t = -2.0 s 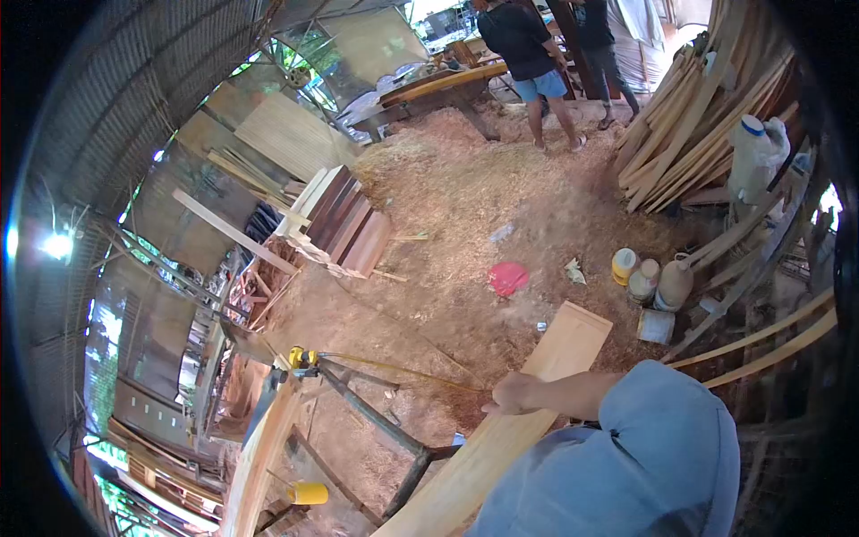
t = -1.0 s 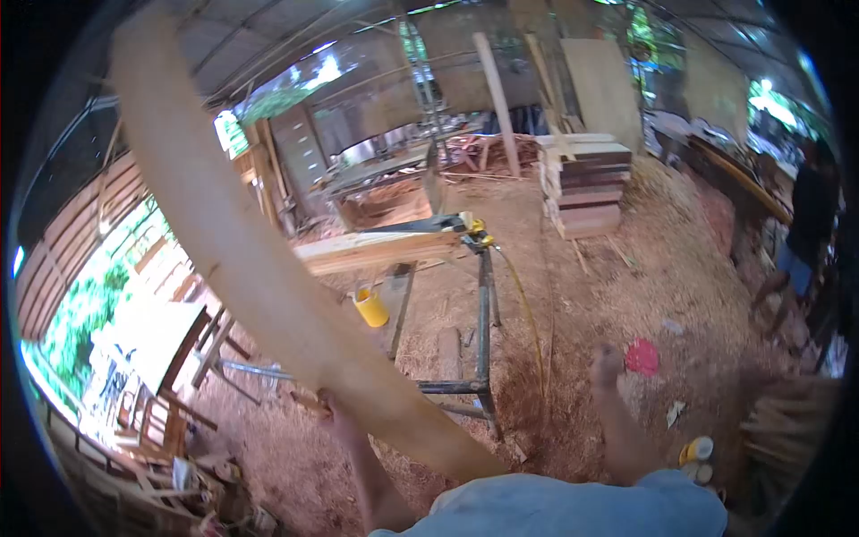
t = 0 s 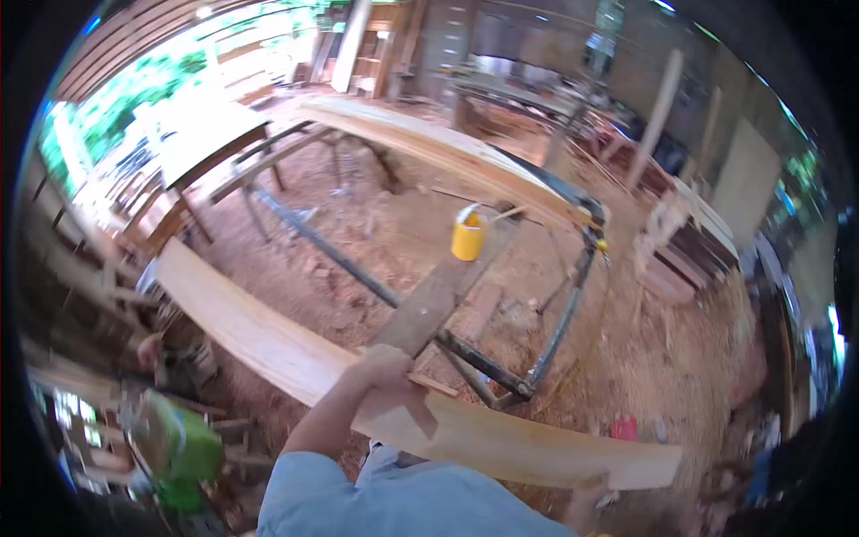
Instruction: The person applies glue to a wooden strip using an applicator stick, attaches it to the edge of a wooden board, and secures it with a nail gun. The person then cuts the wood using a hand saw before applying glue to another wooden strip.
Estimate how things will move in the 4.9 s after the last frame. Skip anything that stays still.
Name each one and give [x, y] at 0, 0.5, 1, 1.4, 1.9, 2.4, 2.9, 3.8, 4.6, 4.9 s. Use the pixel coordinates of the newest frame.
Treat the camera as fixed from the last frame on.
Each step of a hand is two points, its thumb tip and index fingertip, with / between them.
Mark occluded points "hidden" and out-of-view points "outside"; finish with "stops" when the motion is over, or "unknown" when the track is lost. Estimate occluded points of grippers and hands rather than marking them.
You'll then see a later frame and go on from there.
long pale wooden board: [396, 407] [374, 362] [394, 380] [371, 361] [360, 347] [366, 348] [358, 333] [358, 333] [353, 328] [332, 322]
short thin wooden strip: [421, 381] [372, 296] [325, 299] [313, 320] [291, 282] [364, 268] [389, 248] [430, 226] [468, 323] [450, 340]
glue-tipped applicator stick: [502, 216] [502, 216] [502, 216] [502, 216] [502, 216] [502, 216] [491, 224] [556, 413] [481, 464] [483, 471]
left hand: [415, 387]/[400, 372] [374, 301]/[363, 288] [335, 292]/[329, 293] [311, 292]/[316, 300] [309, 275]/[308, 282] [380, 264]/[377, 261] [397, 248]/[395, 249] [437, 214]/[440, 216] [473, 330]/[458, 324] [456, 344]/[442, 332]
right hand: [611, 465]/[602, 451] [527, 450]/[524, 442] [634, 506]/[653, 515] [616, 479]/[633, 481] [525, 419]/[541, 406] [509, 222]/[516, 207] [500, 219]/[499, 214] [538, 433]/[549, 428] [472, 486]/[479, 477] [475, 492]/[479, 487]

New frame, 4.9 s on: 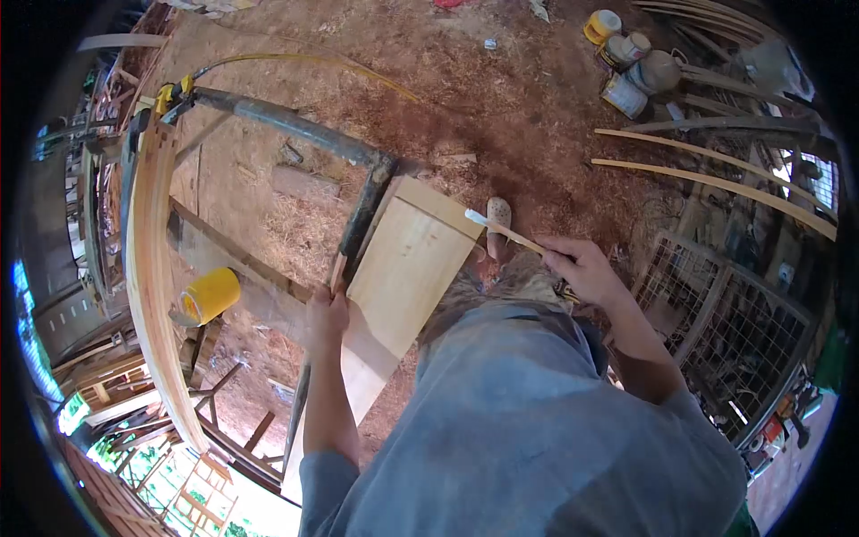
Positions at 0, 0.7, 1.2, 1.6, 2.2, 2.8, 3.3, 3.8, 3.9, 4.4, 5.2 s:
long pale wooden board: [365, 349] [381, 346] [386, 335] [384, 337] [379, 338] [374, 345] stops
glue-tipped applicator stick: [513, 236] [520, 251] [513, 249] [511, 240] [494, 248] [470, 241] [452, 224] [438, 210] [446, 213] [441, 234] [444, 211]
right hand: [546, 255]/[537, 240] [546, 268]/[539, 256] [540, 269]/[534, 253] [539, 262]/[533, 249] [528, 267]/[517, 251] [504, 262]/[492, 246] [492, 248]/[478, 229] [481, 241]/[465, 219] [485, 236]/[469, 215] [478, 252]/[460, 233] [481, 239]/[467, 220]

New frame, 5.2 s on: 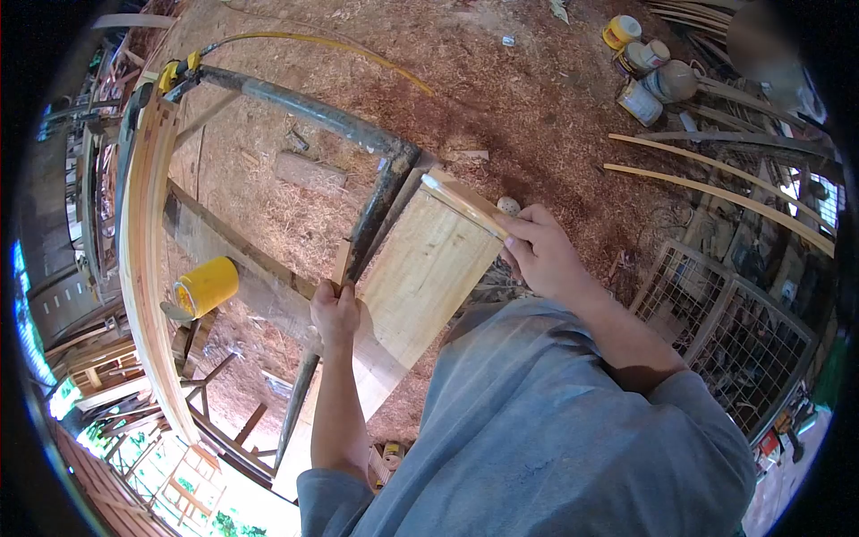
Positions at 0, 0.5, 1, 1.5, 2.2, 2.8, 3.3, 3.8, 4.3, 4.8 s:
long pale wooden board: [373, 346] [374, 347] [369, 352] [365, 345] [365, 345] [365, 345] [365, 345] [365, 345] [365, 345] [332, 410]
short thin wooden strip: [338, 271] [337, 271] [335, 275] [337, 240] [310, 199] [275, 323] [264, 395] [288, 396] [311, 370] [293, 395]
glue-tipped applicator stick: [470, 208] [474, 209] [475, 220] [508, 239] [525, 245] [408, 216] [260, 253] [209, 276] [169, 288] [164, 278]
left hand: [348, 280]/[342, 294] [347, 280]/[341, 292] [348, 281]/[342, 291] [361, 237]/[346, 256] [288, 190]/[328, 212] [292, 316]/[281, 326] [240, 390]/[254, 388] [264, 394]/[275, 387] [295, 367]/[300, 353] [281, 396]/[286, 388]
right hand: [507, 241]/[494, 219] [514, 241]/[502, 219] [519, 255]/[506, 232] [542, 265]/[528, 244] [565, 270]/[552, 253] [457, 243]/[427, 221] [301, 266]/[304, 259] [233, 278]/[232, 260] [157, 289]/[151, 276] [140, 280]/[136, 264]

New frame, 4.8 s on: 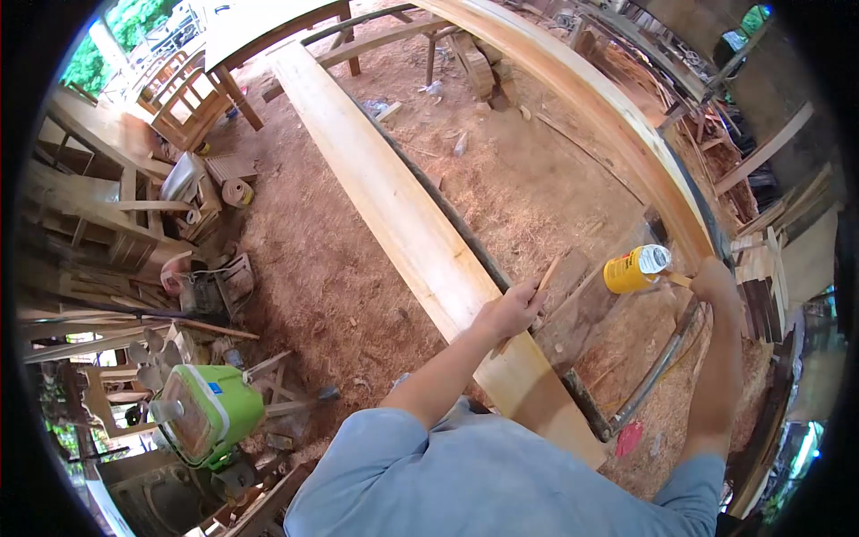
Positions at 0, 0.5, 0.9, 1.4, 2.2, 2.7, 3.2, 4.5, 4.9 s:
long pale wooden board: [436, 268] [444, 287] [441, 286] [438, 293] stops
short thin wooden strip: [534, 298] [520, 309] [527, 309] [523, 317] [590, 407] [585, 376] [588, 378] [596, 407] [582, 385]
glue-tipped applicator stick: [679, 279] [678, 308] [673, 320] [622, 399] [620, 450] [604, 423] [612, 429] [616, 451] [612, 427]
left hand: [545, 290]/[542, 294] [543, 295]/[543, 298] [540, 294]/[543, 300] [542, 289]/[541, 301] [587, 336]/[592, 349] [581, 395]/[584, 397] [586, 303]/[589, 305] [608, 352]/[614, 348] [613, 331]/[613, 337]
right hand: [700, 278]/[704, 275] [688, 329]/[692, 323] [681, 349]/[687, 342] [604, 419]/[610, 412] [595, 449]/[597, 442] [585, 421]/[579, 417] [590, 430]/[587, 431] [601, 454]/[592, 451] [583, 436]/[580, 434]

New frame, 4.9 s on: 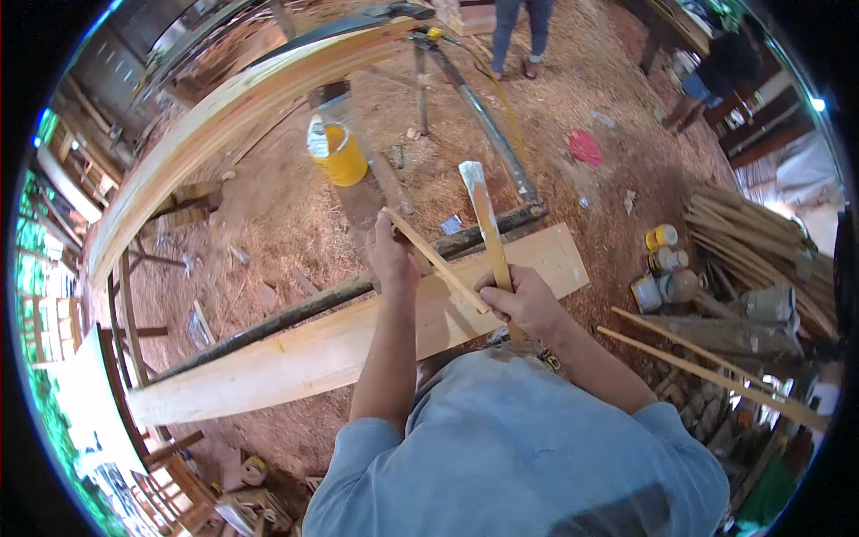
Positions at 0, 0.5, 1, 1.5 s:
short thin wooden strip: [435, 260] [418, 269] [397, 287] [348, 302]
glue-tipped applicator stick: [493, 246] [490, 257] [482, 239] [448, 257]
left hand: [380, 212]/[389, 211] [366, 229]/[366, 211] [326, 224]/[347, 223] [288, 242]/[307, 246]
right hand: [484, 291]/[481, 292] [482, 304]/[478, 302] [482, 291]/[471, 290] [460, 274]/[438, 262]

